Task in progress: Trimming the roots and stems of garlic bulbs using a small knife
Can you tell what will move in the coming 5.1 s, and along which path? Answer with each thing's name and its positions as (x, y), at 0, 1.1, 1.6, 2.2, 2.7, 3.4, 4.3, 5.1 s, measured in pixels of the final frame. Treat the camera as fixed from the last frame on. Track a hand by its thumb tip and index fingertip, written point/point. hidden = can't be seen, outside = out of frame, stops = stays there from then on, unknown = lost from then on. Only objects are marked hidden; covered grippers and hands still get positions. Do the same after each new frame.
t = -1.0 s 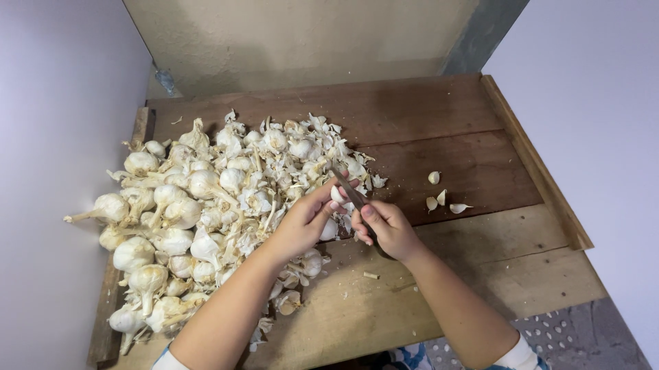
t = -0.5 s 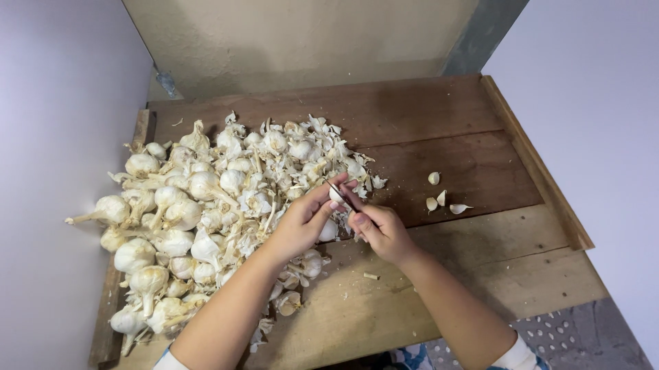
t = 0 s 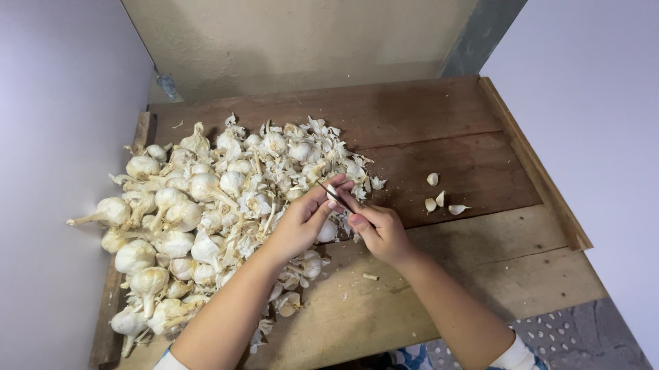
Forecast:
left hand: (334, 200)/(344, 171) (338, 208)/(346, 179) (340, 210)/(348, 183) (340, 209)/(346, 187) (333, 205)/(347, 177) (327, 200)/(342, 181) (327, 202)/(333, 194) (331, 196)/(345, 178)
right hand: (351, 212)/(343, 222) (350, 222)/(337, 200) (352, 224)/(336, 221) (356, 222)/(344, 204) (363, 216)/(337, 204) (355, 224)/(341, 195) (352, 224)/(344, 196) (353, 216)/(343, 194)

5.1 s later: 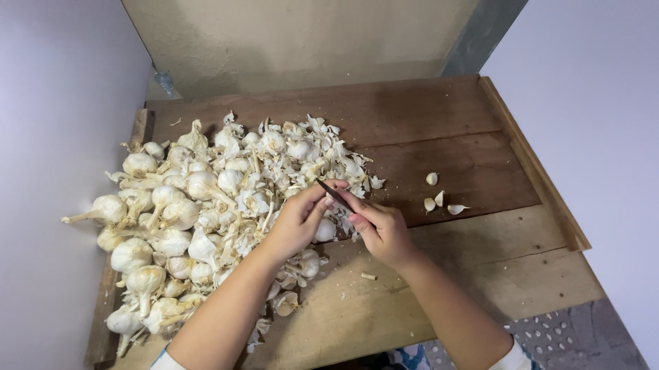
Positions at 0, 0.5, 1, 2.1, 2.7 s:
small dark knife: (343, 202) (373, 206) (368, 207) (346, 211) (366, 202)
garlic clove: (331, 195) (333, 196) (342, 213) (330, 198) (333, 199)
left hand: (330, 195)/(344, 177) (325, 198)/(349, 184) (342, 221)/(353, 208) (333, 200)/(346, 182) (333, 202)/(351, 186)
right hand: (352, 216)/(342, 193) (357, 210)/(359, 216) (352, 218)/(355, 208) (358, 217)/(337, 194) (370, 199)/(372, 222)

